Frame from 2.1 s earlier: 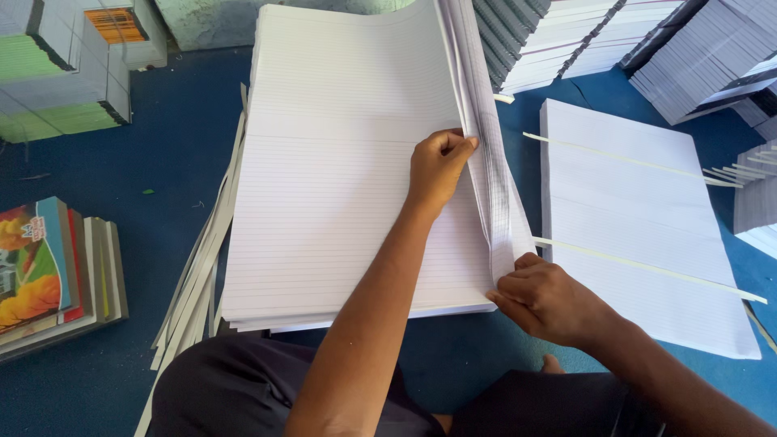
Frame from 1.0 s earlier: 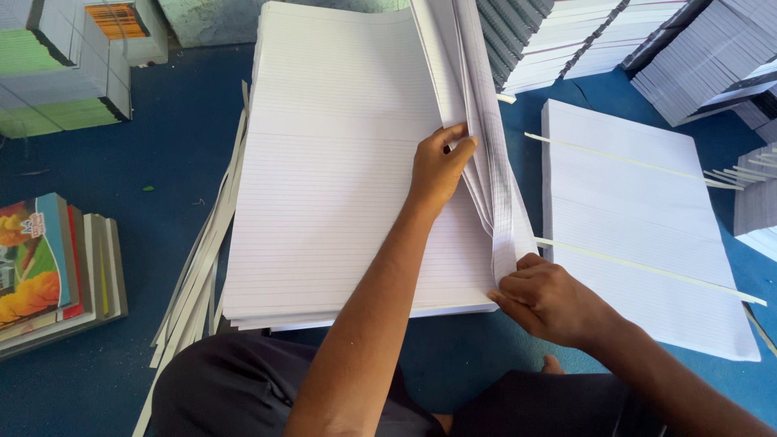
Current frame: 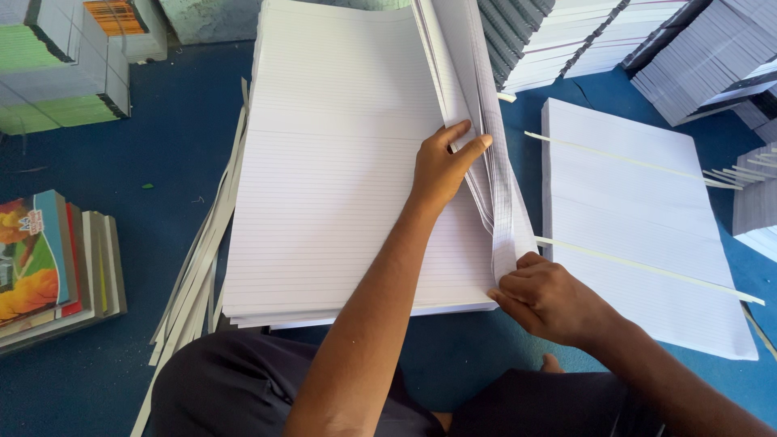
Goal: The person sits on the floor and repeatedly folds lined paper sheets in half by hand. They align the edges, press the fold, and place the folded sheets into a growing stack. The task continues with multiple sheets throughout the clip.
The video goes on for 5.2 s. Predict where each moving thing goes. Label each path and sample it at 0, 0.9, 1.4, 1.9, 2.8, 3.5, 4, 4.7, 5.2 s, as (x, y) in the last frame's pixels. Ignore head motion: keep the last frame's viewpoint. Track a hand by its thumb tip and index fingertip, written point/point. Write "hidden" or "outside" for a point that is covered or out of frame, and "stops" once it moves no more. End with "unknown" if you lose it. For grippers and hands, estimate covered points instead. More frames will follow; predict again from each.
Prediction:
left hand: (489, 140)/(466, 124) (474, 145)/(465, 122) (465, 138)/(471, 119) (492, 136)/(466, 123) (478, 141)/(472, 125) (467, 130)/(469, 122) (490, 138)/(470, 122) (478, 140)/(475, 122) (481, 128)/(473, 119)

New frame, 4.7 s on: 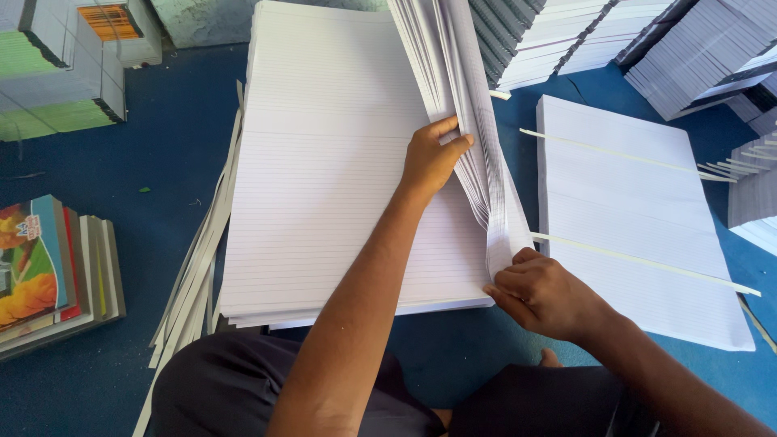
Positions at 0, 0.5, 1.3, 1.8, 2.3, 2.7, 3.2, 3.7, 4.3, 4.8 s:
left hand: (472, 138)/(469, 120) (474, 125)/(466, 116) (479, 137)/(469, 118) (462, 144)/(442, 88) (488, 133)/(463, 118) (482, 137)/(465, 118) (476, 136)/(460, 101) (484, 128)/(462, 113) (479, 137)/(467, 113) (460, 135)/(461, 103)

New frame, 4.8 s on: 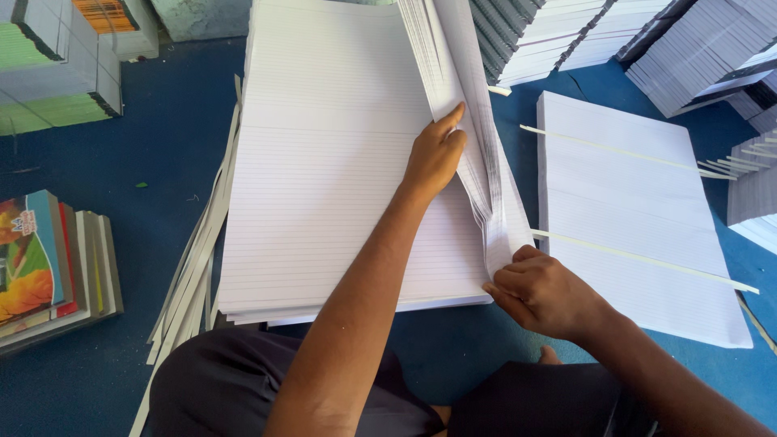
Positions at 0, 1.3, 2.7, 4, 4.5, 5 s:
left hand: (460, 134)/(460, 102) (461, 134)/(450, 80) (475, 136)/(469, 115) (463, 134)/(459, 113) (475, 123)/(464, 115) (484, 131)/(466, 115)

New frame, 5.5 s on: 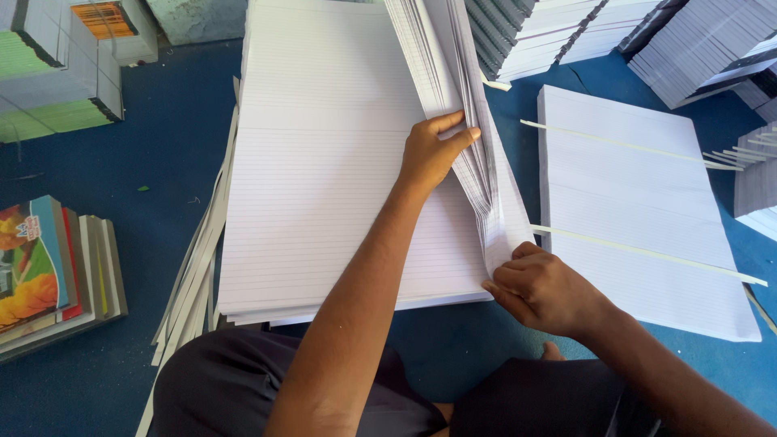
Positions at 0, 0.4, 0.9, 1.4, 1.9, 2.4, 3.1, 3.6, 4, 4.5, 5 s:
left hand: (478, 131)/(467, 112) (463, 125)/(468, 86) (485, 128)/(464, 111) (479, 129)/(466, 109) (460, 139)/(449, 87) (486, 128)/(464, 111) (477, 134)/(467, 112) (468, 139)/(458, 100) (465, 124)/(465, 104) (486, 127)/(465, 108) (476, 133)/(470, 108)

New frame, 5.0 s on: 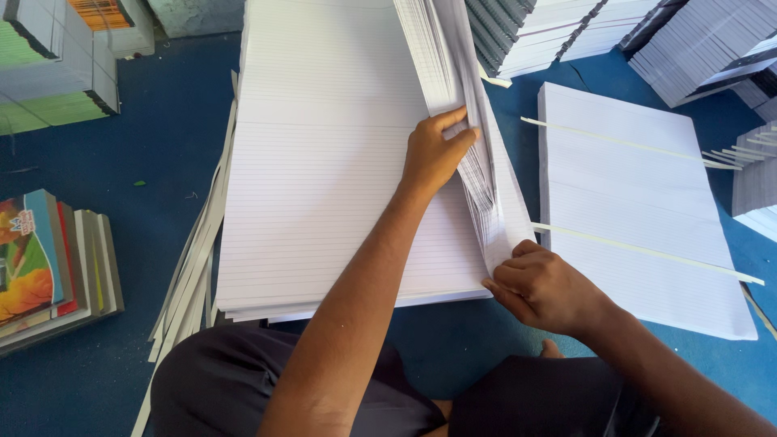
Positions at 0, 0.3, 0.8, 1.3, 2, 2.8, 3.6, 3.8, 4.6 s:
left hand: (476, 134)/(469, 109) (466, 120)/(477, 92) (487, 128)/(469, 112) (484, 130)/(468, 111) (478, 130)/(469, 105) (490, 125)/(467, 110) (482, 131)/(467, 112) (478, 133)/(469, 110) (471, 137)/(471, 112)
right hand: (484, 288)/(514, 302) (484, 288)/(512, 300) (483, 289)/(512, 301) (484, 288)/(512, 302) (486, 287)/(514, 301) (483, 288)/(511, 300) (485, 288)/(512, 300) (484, 288)/(512, 300) (528, 212)/(526, 224)

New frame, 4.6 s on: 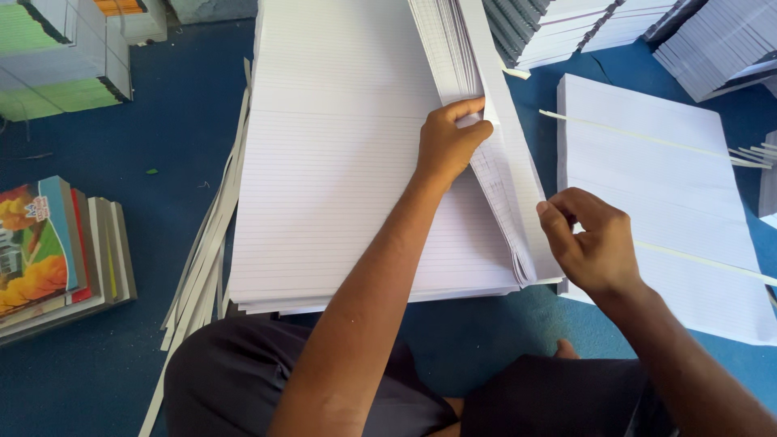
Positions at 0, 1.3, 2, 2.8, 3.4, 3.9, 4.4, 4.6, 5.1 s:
bunch of large lined paper sheets: (486, 126) (485, 127) (467, 133) (395, 136) (370, 135) (366, 134) (364, 132) stops
left hand: (488, 128)/(488, 102) (481, 124)/(479, 98) (472, 119)/(459, 65) (378, 119)/(340, 60) (337, 125)/(290, 73) (463, 95)/(469, 76) (503, 137)/(506, 124) (498, 139)/(498, 128) (496, 136)/(493, 128)
right hand: (547, 208)/(543, 220) (548, 227)/(548, 242) (457, 227)/(469, 230) (393, 233)/(438, 174) (370, 255)/(409, 185) (368, 262)/(403, 187) (365, 257)/(408, 188) (373, 260)/(411, 188) (499, 222)/(508, 204)

